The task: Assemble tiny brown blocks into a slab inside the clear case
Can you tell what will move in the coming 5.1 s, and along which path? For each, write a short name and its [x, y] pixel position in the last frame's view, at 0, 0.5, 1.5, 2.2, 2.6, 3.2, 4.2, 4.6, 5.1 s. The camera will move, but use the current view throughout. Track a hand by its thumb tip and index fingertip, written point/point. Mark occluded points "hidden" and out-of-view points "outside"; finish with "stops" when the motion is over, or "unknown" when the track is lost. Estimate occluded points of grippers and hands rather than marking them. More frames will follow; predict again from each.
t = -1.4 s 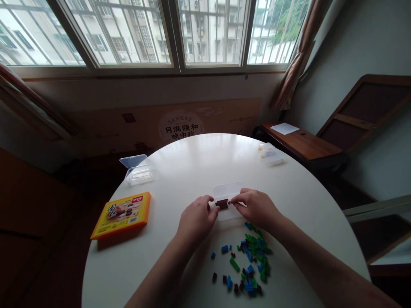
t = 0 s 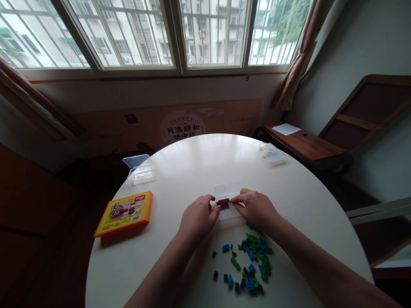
left hand: [218, 207]/[215, 201] [218, 207]/[215, 201] [236, 249]/[248, 255] [231, 238]/[240, 243] [231, 246]/[242, 252] [220, 231]/[228, 234] [215, 236]/[221, 239] [216, 239]/[225, 243] [216, 209]/[214, 210]
right hand: [235, 203]/[230, 202] [236, 202]/[231, 202] [263, 241]/[251, 247] [263, 242]/[249, 247] [262, 243]/[246, 250] [245, 239]/[237, 246] [238, 206]/[237, 209] [240, 203]/[234, 204] [238, 205]/[239, 206]

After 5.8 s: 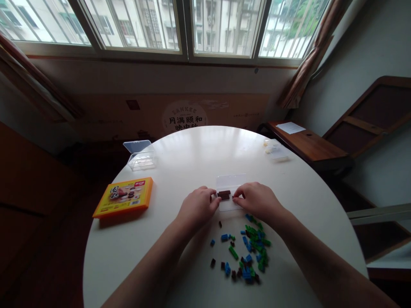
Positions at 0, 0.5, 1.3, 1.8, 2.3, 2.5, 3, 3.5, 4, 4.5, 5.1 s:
tiny brown block: [220, 224] [220, 224] [220, 224] [220, 224] [220, 221] [220, 222] [226, 203] [229, 203] [240, 193] [239, 197] [236, 198]
left hand: [219, 199]/[218, 200] [219, 199]/[218, 201] [220, 199]/[218, 202] [216, 199]/[212, 204] [214, 225]/[221, 231] [214, 225]/[220, 229] [223, 205]/[226, 208] [228, 205]/[228, 205] [225, 203]/[225, 203] [221, 200]/[217, 201] [222, 203]/[218, 203]
right hand: [235, 198]/[235, 200] [235, 197]/[232, 200] [233, 196]/[231, 197] [236, 195]/[234, 196] [241, 195]/[238, 197] [242, 197]/[239, 198] [236, 206]/[231, 207] [234, 205]/[230, 206] [243, 195]/[242, 196] [243, 196]/[240, 198] [239, 195]/[237, 196]

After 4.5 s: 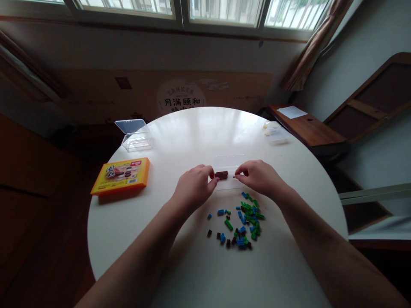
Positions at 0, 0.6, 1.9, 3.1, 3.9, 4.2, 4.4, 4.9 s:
left hand: [217, 179]/[213, 180] [217, 182]/[213, 182] [217, 183]/[213, 182] [223, 215]/[208, 212] [227, 230]/[217, 228] [228, 234]/[218, 232] [219, 218]/[206, 215] [216, 218]/[201, 215]
right hand: [238, 176]/[236, 178] [235, 175]/[233, 176] [230, 176]/[229, 177] [254, 222]/[251, 229] [251, 221]/[255, 224] [253, 223]/[251, 227] [255, 223]/[249, 231] [258, 216]/[252, 221]

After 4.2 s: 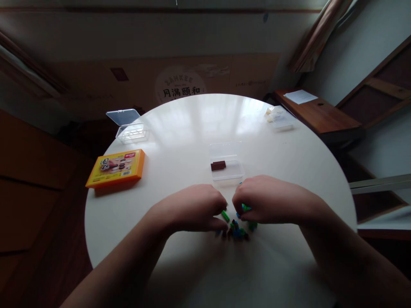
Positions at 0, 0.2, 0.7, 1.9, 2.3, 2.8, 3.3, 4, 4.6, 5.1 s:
small brown block: [205, 225] [205, 225] [205, 225] [195, 194] [196, 195] [198, 193] hidden hidden hidden hidden
left hand: [222, 227]/[212, 224] [213, 210]/[199, 207] [211, 210]/[195, 207] [195, 203]/[195, 204] [196, 205]/[196, 208] [195, 201]/[197, 203] [199, 199]/[201, 198] [204, 202]/[200, 198] [204, 203]/[200, 200] [198, 200]/[199, 200]
right hand: [250, 215]/[247, 219] [251, 215]/[245, 223] [255, 208]/[249, 213] [253, 218]/[252, 224] [251, 216]/[251, 225] [248, 215]/[250, 224] [244, 215]/[247, 223] [249, 227]/[255, 228] [252, 222]/[253, 222] [263, 227]/[266, 238]

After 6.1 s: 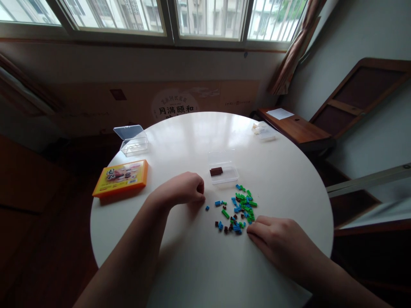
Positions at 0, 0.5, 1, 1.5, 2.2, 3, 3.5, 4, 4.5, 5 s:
small brown block: hidden hidden [207, 201] [207, 201] [207, 201] [207, 201] [207, 201] [206, 196] [213, 187] [222, 177]
tiny brown block: [248, 231] [249, 215] [226, 173] [224, 174] [222, 174] [221, 173] hidden hidden hidden hidden
left hand: [201, 200]/[200, 200] [207, 203]/[204, 203] [208, 184]/[200, 190] [207, 188]/[199, 194] [208, 190]/[199, 194] [208, 190]/[199, 195] [207, 195]/[198, 199] [207, 194]/[201, 196] [206, 192]/[205, 195] [225, 181]/[223, 183]
right hand: [252, 232]/[250, 239] [253, 216]/[250, 219] [226, 172]/[226, 176] [226, 173]/[226, 175] [223, 174]/[225, 176] [223, 173]/[224, 175] [232, 171]/[229, 173] [236, 197]/[233, 204] [235, 182]/[230, 186] [229, 180]/[224, 180]

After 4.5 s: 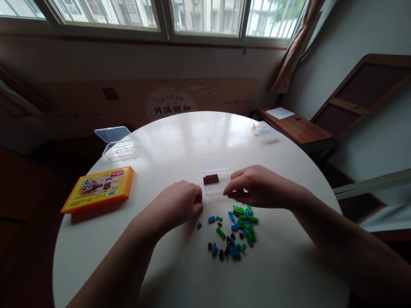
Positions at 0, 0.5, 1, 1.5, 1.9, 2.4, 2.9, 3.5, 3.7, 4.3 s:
small brown block: [207, 201] [217, 190] [219, 189] [218, 185] [219, 183] [219, 185] [227, 177] [222, 179] [222, 178] [220, 174]
left hand: [199, 206]/[198, 210] [220, 196]/[219, 196] [224, 192]/[222, 193] [222, 187]/[221, 188] [222, 186]/[220, 187] [222, 184]/[219, 187] [204, 178]/[201, 182] [204, 181]/[202, 183] stops
right hand: [233, 196]/[226, 200] [225, 196]/[219, 196] [226, 194]/[221, 194] [225, 188]/[219, 186] [224, 188]/[220, 186] [224, 189]/[220, 186] [228, 178]/[228, 179] [225, 178]/[223, 179] [226, 179]/[223, 180] [225, 176]/[221, 176]

